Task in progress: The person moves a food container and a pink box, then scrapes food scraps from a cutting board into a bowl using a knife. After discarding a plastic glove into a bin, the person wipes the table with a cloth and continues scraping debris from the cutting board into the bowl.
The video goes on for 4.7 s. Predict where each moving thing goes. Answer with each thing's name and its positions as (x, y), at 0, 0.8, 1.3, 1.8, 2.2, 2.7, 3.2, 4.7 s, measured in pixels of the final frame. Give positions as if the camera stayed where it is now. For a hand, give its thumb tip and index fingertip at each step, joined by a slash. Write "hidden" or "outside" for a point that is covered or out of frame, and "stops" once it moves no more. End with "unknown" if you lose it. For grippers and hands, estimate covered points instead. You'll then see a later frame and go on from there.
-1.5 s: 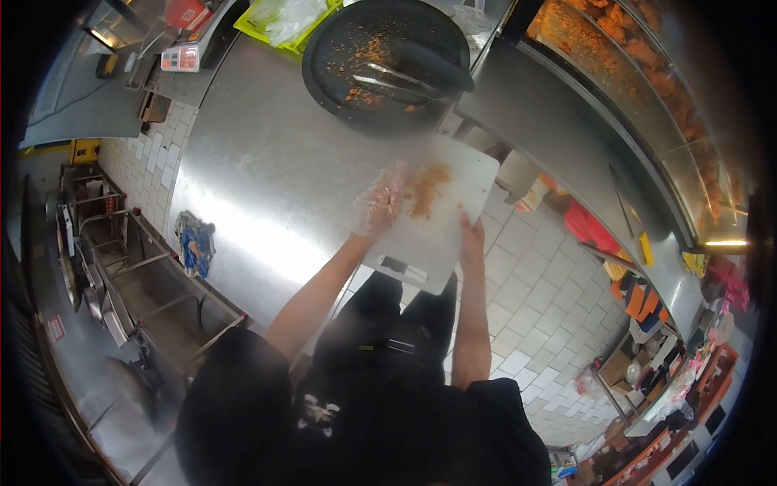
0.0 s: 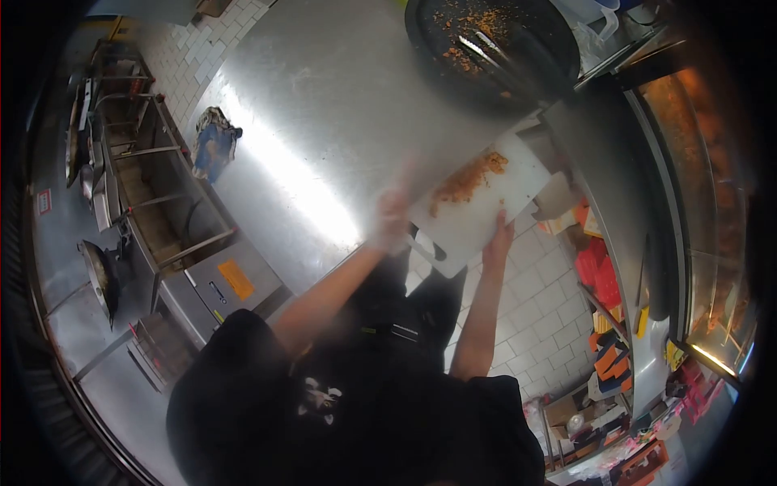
white cutting board: (476, 202) (480, 201) (478, 199) (482, 190) (481, 193) (505, 219) (527, 233) (423, 176)
left hand: (398, 193)/(407, 172) (430, 189)/(433, 161) (435, 157)/(433, 128) (423, 114)/(419, 88) (504, 189)/(518, 167) (376, 165)/(385, 146) (396, 152)/(396, 136) (312, 260)/(326, 257)
right hand: (503, 210)/(504, 201) (509, 208)/(509, 198) (508, 208)/(508, 199) (518, 207)/(517, 198) (516, 211)/(515, 203) (539, 251)/(540, 242) (561, 275)/(562, 265) (463, 209)/(456, 196)

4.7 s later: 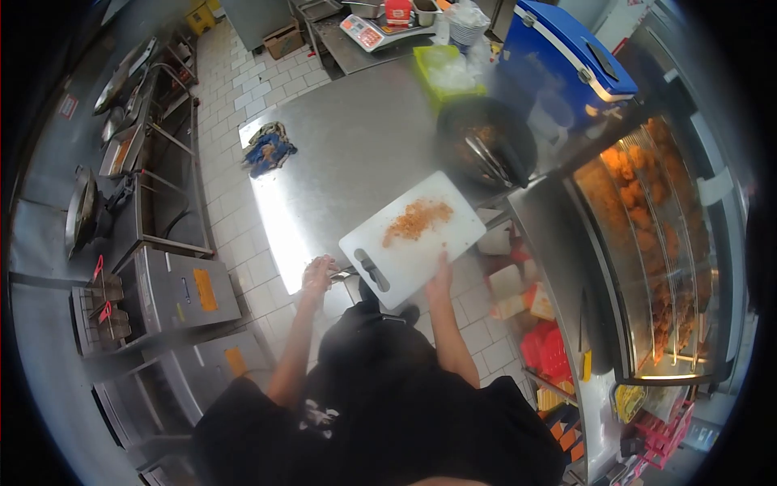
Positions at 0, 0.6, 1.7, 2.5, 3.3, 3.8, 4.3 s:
white cutting board: (412, 236) (408, 229) (416, 218) (419, 213) (388, 194) (289, 107) (228, 71)
left hand: (326, 255)/(333, 262) (319, 244)/(325, 250) (309, 259)/(311, 261) (283, 398)/(282, 392) (224, 289)/(232, 290) (206, 272)/(213, 273) (192, 157)/(193, 161)
right hand: (443, 252)/(438, 246) (435, 241)/(434, 236) (443, 301)/(440, 300) (411, 247)/(416, 242) (360, 221)/(369, 216) (257, 113)/(266, 113) (209, 61)/(215, 62)

